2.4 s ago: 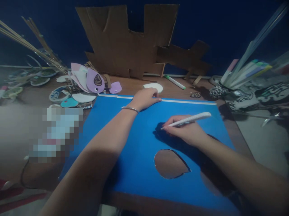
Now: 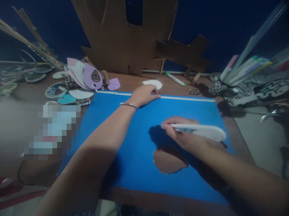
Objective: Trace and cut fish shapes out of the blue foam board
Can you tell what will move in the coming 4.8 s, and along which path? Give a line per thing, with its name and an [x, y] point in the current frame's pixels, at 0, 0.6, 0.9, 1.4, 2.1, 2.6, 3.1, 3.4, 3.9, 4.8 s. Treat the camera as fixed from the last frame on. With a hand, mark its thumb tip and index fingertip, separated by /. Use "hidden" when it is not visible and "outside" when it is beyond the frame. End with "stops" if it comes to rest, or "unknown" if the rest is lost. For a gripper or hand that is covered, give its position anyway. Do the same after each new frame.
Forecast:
white craft knife: [194, 129] [191, 132] [190, 132] [189, 136] [187, 137] [201, 119] [238, 106] [235, 110] stops
large blue foam board: [144, 143] [144, 142] [145, 143] [145, 143] [145, 143] [144, 142] [145, 140] [147, 138] [153, 138] [151, 139]
left hand: [160, 96]/[155, 95] [160, 96]/[155, 95] [160, 96]/[155, 95] [160, 96]/[155, 96] [160, 97]/[155, 95] [160, 97]/[155, 95] [160, 96]/[155, 95] [170, 109]/[167, 104] [173, 135]/[173, 129] [184, 139]/[170, 134]
right hand: [165, 123]/[164, 126] [163, 126]/[162, 129] [163, 126]/[162, 129] [162, 128]/[161, 132] [162, 128]/[162, 132] [172, 116]/[172, 114] [212, 99]/[207, 103] [221, 101]/[213, 106] stops

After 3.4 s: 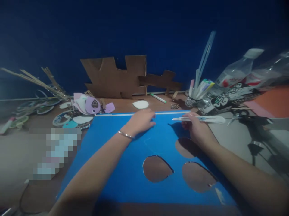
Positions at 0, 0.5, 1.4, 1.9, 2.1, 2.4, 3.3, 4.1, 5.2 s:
white craft knife: [199, 119] [202, 118] [201, 118] [199, 119] [197, 116] [189, 122] [185, 124] [179, 124] [171, 120]
left hand: [155, 124]/[153, 120] [158, 145]/[159, 140] [169, 148]/[157, 145] [170, 148]/[159, 144] [171, 147]/[159, 144] [171, 147]/[159, 144] [170, 146]/[159, 144] [166, 145]/[158, 146] [169, 146]/[158, 147]
right hand: [188, 114]/[185, 118] [188, 113]/[185, 117] [187, 114]/[185, 118] [184, 115]/[183, 122] [182, 117]/[181, 123] [177, 126]/[181, 131] [172, 133]/[177, 136] [171, 135]/[174, 138] [170, 132]/[172, 135]

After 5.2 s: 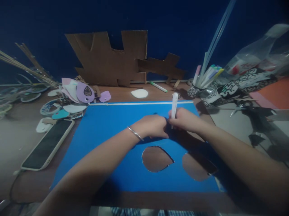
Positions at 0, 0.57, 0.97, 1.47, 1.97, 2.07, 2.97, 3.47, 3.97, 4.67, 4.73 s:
white craft knife: [174, 109] [183, 102] [188, 100] [190, 101] [189, 100] [190, 100] [210, 101] [168, 106] [178, 113] stops
large blue foam board: [139, 144] [139, 143] [140, 144] [140, 144] [140, 144] [141, 144] [142, 146] [134, 151] [135, 146] [134, 142] [134, 142]
left hand: [169, 137]/[158, 138] [168, 137]/[157, 135] [160, 142]/[159, 134] [157, 140]/[160, 134] [156, 143]/[160, 136] [155, 142]/[159, 136] [122, 155]/[122, 151] [118, 206]/[124, 202] [153, 194]/[154, 175] [171, 205]/[161, 172] [171, 203]/[162, 171]
right hand: [171, 123]/[172, 125] [173, 113]/[177, 112] [174, 111]/[178, 111] [173, 111]/[177, 110] [174, 111]/[177, 110] [174, 111]/[178, 110] [177, 103]/[178, 102] [171, 104]/[170, 95] [161, 137]/[157, 126] [159, 142]/[157, 140] [159, 141]/[158, 140]

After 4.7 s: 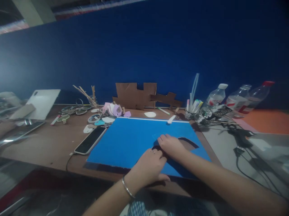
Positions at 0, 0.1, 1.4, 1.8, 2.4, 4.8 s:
left hand: [171, 184]/[164, 161] [171, 182]/[165, 161] [169, 181]/[166, 159] [165, 171]/[166, 160] [162, 157]/[167, 155] unknown
right hand: [164, 144]/[162, 144] [164, 144]/[163, 144] [161, 143]/[162, 144] [163, 150]/[161, 140] [163, 145]/[159, 137] [161, 147]/[161, 150]

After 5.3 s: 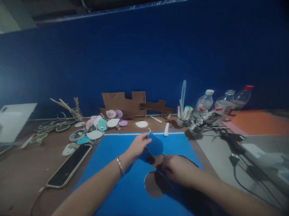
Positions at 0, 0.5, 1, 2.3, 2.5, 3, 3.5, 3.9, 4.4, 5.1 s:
fish-shaped foam cutout: [155, 145] [149, 140] [150, 139] [147, 139] [147, 138] [151, 138] [150, 139] [149, 139] [146, 137] [146, 140]
left hand: [152, 140]/[154, 138] [148, 143]/[152, 142] [148, 143]/[153, 141] [152, 145]/[144, 130] [151, 144]/[144, 130] [153, 145]/[149, 134] [153, 145]/[151, 136] [151, 144]/[150, 135] [148, 143]/[145, 132] [150, 144]/[148, 135]
right hand: [169, 169]/[165, 171] [151, 139]/[150, 140] [151, 136]/[154, 141] [152, 130]/[154, 135] [153, 130]/[155, 134] [153, 129]/[155, 137] [151, 132]/[153, 139] [150, 134]/[153, 141] [149, 136]/[151, 143] [149, 140]/[155, 145]

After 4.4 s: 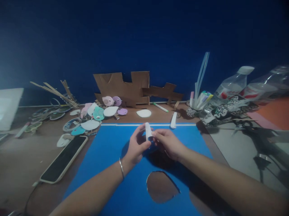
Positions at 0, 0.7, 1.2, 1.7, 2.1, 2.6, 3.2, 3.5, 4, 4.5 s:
fish-shaped foam cutout: [148, 133] [149, 136] [148, 137] [148, 133] [148, 129] [148, 127] [148, 137] [149, 140] [149, 142] [150, 143]
fish-shaped blue backing paper: [150, 132] [153, 134] [153, 133] [158, 132] [165, 126] [199, 98] [164, 124] stops
left hand: [151, 142]/[148, 125] [154, 143]/[150, 129] [150, 136]/[148, 143] [143, 129]/[143, 135] [141, 126]/[145, 128] [138, 125]/[141, 124] [152, 139]/[149, 129] [155, 145]/[153, 131] [155, 147]/[154, 132] [156, 148]/[156, 133]
right hand: [152, 132]/[155, 141] [152, 136]/[160, 143] [152, 137]/[161, 144] [159, 131]/[161, 137] [171, 121]/[172, 122] [202, 96]/[205, 100] [156, 137]/[152, 137] [156, 141]/[155, 145] [158, 143]/[160, 149] [161, 145]/[161, 149]

